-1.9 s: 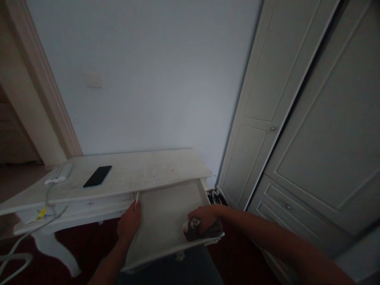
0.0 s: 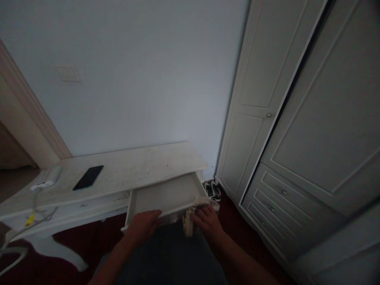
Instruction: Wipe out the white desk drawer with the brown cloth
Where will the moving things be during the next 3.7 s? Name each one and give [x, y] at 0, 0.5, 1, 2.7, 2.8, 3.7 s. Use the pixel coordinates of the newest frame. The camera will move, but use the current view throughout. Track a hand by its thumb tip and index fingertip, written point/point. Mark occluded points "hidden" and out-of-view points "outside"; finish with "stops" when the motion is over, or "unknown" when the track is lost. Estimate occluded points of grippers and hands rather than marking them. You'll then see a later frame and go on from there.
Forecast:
brown patterned cloth: [193, 217] [187, 225] hidden [133, 246] [148, 232] [205, 195]
left hand: [159, 219]/[161, 216] [165, 213]/[164, 218] [161, 208]/[166, 210] unknown

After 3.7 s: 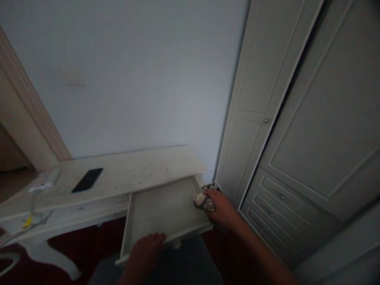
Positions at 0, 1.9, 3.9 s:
brown patterned cloth: [205, 200] [182, 228] [209, 198]
left hand: [157, 248]/[165, 241] [169, 218]/[172, 219] [159, 232]/[155, 241]
right hand: [210, 211]/[203, 196] [197, 226]/[184, 218] [203, 202]/[201, 206]

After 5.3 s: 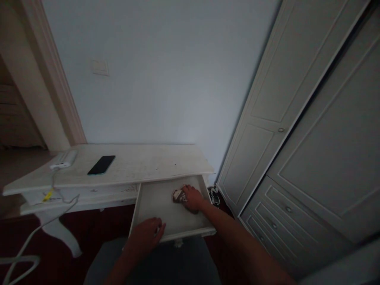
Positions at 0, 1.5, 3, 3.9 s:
brown patterned cloth: [182, 198] [164, 195] [144, 219] [144, 220]
right hand: [182, 205]/[180, 192] [161, 198]/[166, 186] [145, 223]/[143, 217] [145, 224]/[143, 220]

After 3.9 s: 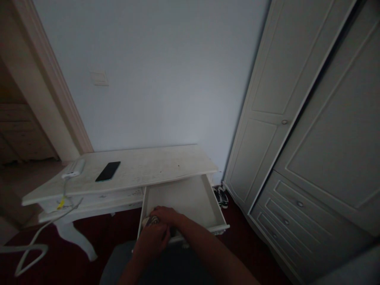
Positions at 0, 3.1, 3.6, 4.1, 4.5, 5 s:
brown patterned cloth: [152, 222] [168, 231] [168, 230] [169, 232] [173, 217] [185, 192]
left hand: [166, 228]/[166, 235] [166, 223]/[168, 216] [168, 225]/[169, 218] [169, 228]/[169, 227] [168, 227]/[166, 231] [175, 235]/[166, 240]
right hand: [153, 225]/[151, 222] [156, 228]/[153, 218] [153, 226]/[152, 219] [154, 227]/[152, 220] [178, 226]/[169, 207] [181, 196]/[185, 184]

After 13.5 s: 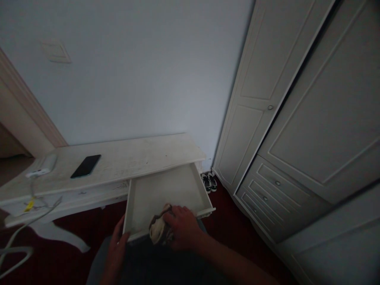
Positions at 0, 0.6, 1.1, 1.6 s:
brown patterned cloth: [161, 228] [180, 206] [154, 184] [160, 211]
right hand: [167, 244]/[164, 217] [182, 214]/[181, 200] [151, 189]/[155, 179] [161, 216]/[153, 206]

